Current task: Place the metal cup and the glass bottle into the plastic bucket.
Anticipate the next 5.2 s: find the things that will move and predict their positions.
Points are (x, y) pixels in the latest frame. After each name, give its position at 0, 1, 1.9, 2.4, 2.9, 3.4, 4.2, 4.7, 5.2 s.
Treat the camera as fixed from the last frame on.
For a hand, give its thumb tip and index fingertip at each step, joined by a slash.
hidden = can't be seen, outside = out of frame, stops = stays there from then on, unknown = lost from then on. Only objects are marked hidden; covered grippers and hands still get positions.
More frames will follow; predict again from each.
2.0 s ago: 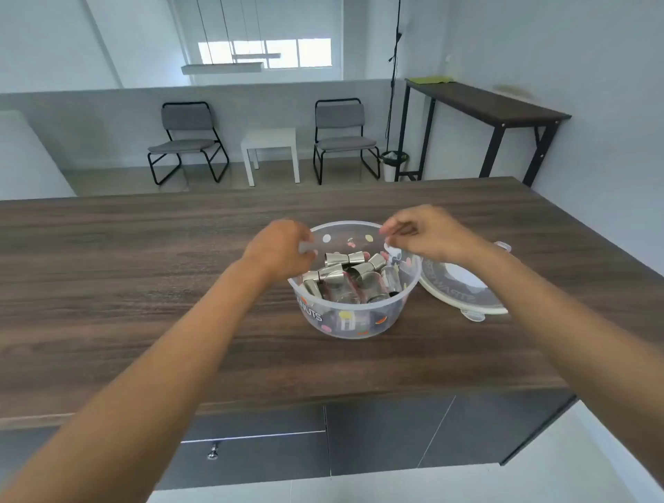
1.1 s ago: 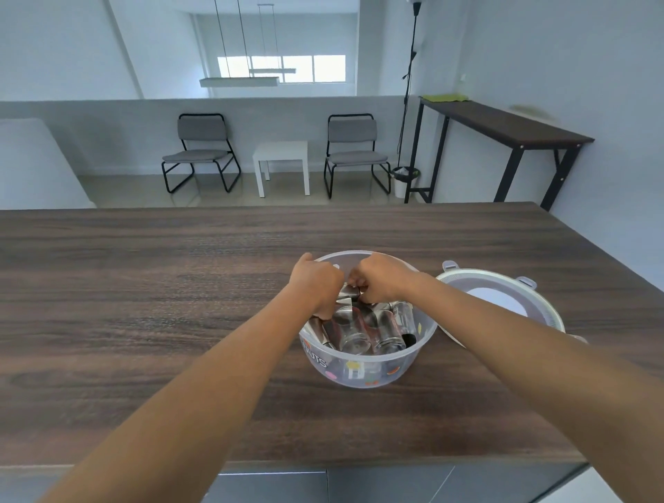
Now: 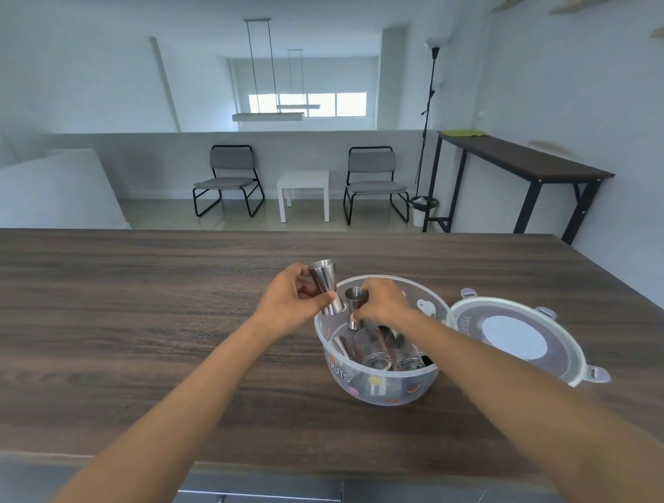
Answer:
steel jigger cup: (327, 286) (345, 302) (349, 314) hidden hidden hidden (348, 310) stops
steel jigger cup: hidden (396, 330) (399, 299) (395, 289) (388, 302) (381, 308) (393, 312) stops
steel jigger cup: (343, 348) (343, 348) (343, 348) (347, 351) (348, 349) (347, 321) (340, 337) (343, 341) (343, 331)
glass dropper bottle with black cap: (426, 346) (426, 346) (426, 346) (426, 346) (426, 346) (426, 346) (426, 346) (425, 345) (427, 328)
left hand: (335, 297)/(321, 282) (347, 315)/(343, 290) (348, 317)/(346, 285) (338, 339)/(349, 332) (336, 341)/(350, 330) (345, 327)/(340, 295) (334, 326)/(331, 294) (350, 331)/(341, 306) (394, 386)/(378, 365)
right hand: (351, 325)/(364, 309) (411, 324)/(386, 321) (393, 320)/(384, 286) (387, 297)/(383, 284) (383, 302)/(380, 291) (382, 309)/(380, 288) (413, 325)/(424, 316) (409, 344)/(417, 317) (410, 311)/(424, 305)

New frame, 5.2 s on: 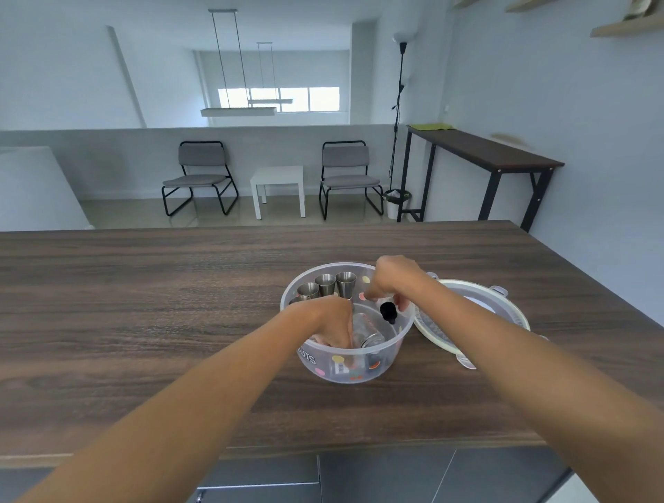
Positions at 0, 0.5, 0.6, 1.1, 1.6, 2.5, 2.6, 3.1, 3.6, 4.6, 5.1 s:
glass dropper bottle with black cap: (387, 308) (380, 295) (374, 294) (360, 293) (364, 289) stops
glass dropper bottle with black cap: hidden (354, 343) (347, 334) (321, 285) (350, 276) (373, 302) (378, 299) (383, 306) (382, 310) hidden hidden
shot glass with red markings: (331, 329) (331, 329) (331, 329) (331, 329) (331, 329) (331, 329) (331, 329) (331, 329) (328, 334) (331, 317) (332, 309)
shot glass with red markings: (367, 332) (367, 332) (367, 332) (367, 332) (367, 332) (367, 332) (367, 332) (367, 332) (367, 332) (387, 328) (380, 327)
left hand: (357, 364)/(344, 347) (344, 350)/(345, 336) (339, 342)/(342, 328) (319, 299)/(316, 290) (357, 288)/(347, 284) (380, 305)/(367, 300) (383, 301)/(372, 299) (357, 295)/(354, 300) (349, 333)/(331, 312) (342, 329)/(333, 328) (344, 310)/(324, 310)
right hand: (372, 294)/(386, 289) (369, 290)/(378, 281) (367, 287)/(373, 280) (367, 281)/(370, 270) (397, 267)/(399, 260) (407, 307)/(398, 306) (406, 307)/(398, 305) (414, 286)/(406, 287) (390, 286)/(389, 287) (380, 310)/(383, 305) (374, 324)/(378, 310)

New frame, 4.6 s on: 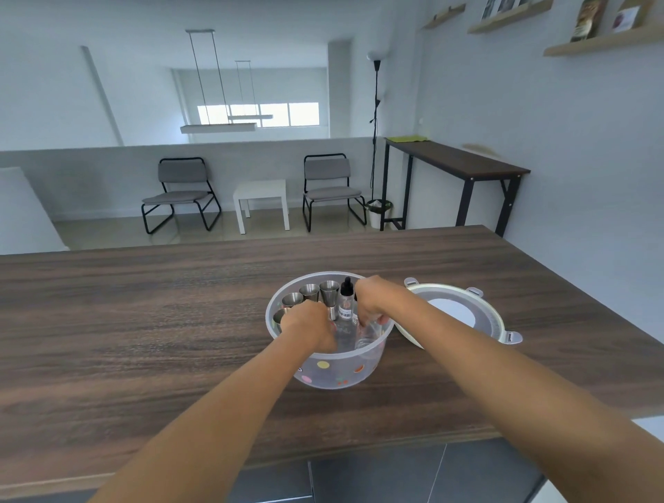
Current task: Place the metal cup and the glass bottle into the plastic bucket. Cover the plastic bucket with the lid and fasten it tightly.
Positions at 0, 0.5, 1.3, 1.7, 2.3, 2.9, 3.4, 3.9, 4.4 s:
round clip-on plastic lid: (449, 316) (449, 316) (449, 316) (449, 316) (449, 316) (449, 316) (449, 319) (473, 294) (482, 271)
shot glass with red markings: (368, 332) (364, 332) (330, 317) stops
left hand: (327, 336)/(318, 336) (328, 318)/(308, 318) (313, 330)/(295, 306) (322, 335)/(307, 308) (319, 333)/(305, 311) (437, 317)/(432, 311) (436, 344)/(401, 322) (438, 300)/(423, 297) (386, 246)/(419, 271)
right hand: (362, 315)/(365, 311) (357, 329)/(360, 317) (339, 310)/(334, 313) (372, 289)/(373, 284) (387, 314)/(376, 311) (481, 316)/(485, 311) (496, 338)/(503, 322) (530, 315)/(522, 297) (541, 295)/(539, 280)

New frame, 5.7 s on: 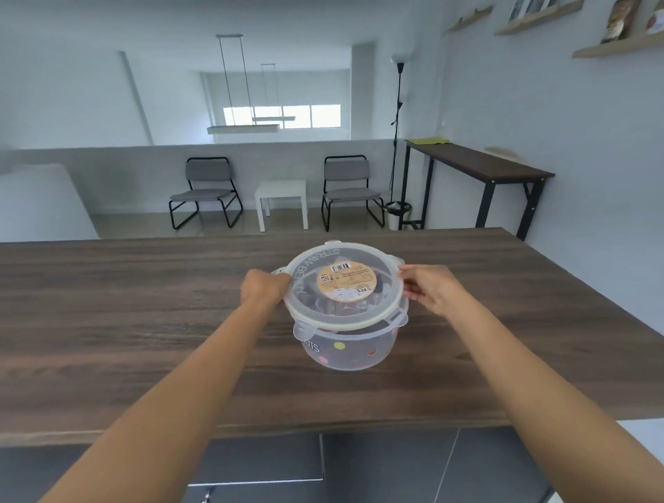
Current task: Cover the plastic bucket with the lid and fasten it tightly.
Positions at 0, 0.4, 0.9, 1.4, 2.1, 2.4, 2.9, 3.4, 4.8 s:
round clip-on plastic lid: (345, 283) (350, 295) (350, 295) (351, 295) (351, 296) (352, 296) (351, 297) stops
left hand: (285, 283)/(282, 291) (292, 291)/(285, 305) (329, 278)/(321, 260) (338, 290)/(341, 274) (339, 292)/(343, 276) (338, 293)/(342, 276) (338, 293)/(343, 276) (337, 292)/(342, 276) (312, 308)/(310, 288)
right hand: (397, 279)/(393, 273) (404, 292)/(399, 291) (385, 285)/(381, 292) (393, 307)/(382, 293) (390, 315)/(397, 301) (391, 326)/(401, 282) (394, 325)/(399, 280) (383, 298)/(389, 274) (357, 302)/(339, 287)

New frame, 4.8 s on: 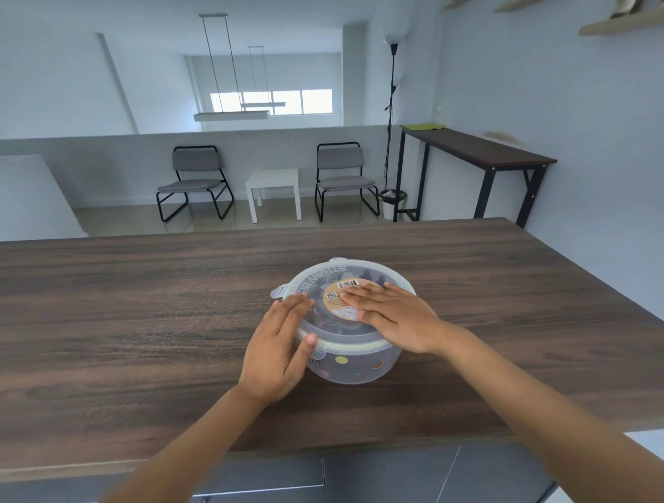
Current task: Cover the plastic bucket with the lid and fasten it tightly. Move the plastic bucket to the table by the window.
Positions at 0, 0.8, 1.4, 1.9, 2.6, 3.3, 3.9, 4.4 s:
clear plastic bucket: (350, 326) (350, 326) (350, 326) (350, 326) (350, 326) (353, 329) (331, 330) (1, 448)
round clip-on plastic lid: (350, 302) (351, 302) (354, 303) (353, 304) (348, 302) (352, 301) (327, 300) outside
left hand: (311, 320)/(307, 294) (307, 302)/(287, 287) (329, 296)/(320, 273) (329, 297)/(320, 275) (328, 297)/(320, 275) (319, 306)/(309, 319) (288, 324)/(280, 324) outside
right hand: (360, 308)/(340, 291) (359, 309)/(338, 292) (355, 271)/(343, 255) (336, 258)/(333, 271) (361, 290)/(365, 271) (378, 313)/(386, 309) (363, 312)/(369, 304) (55, 405)/(79, 381)

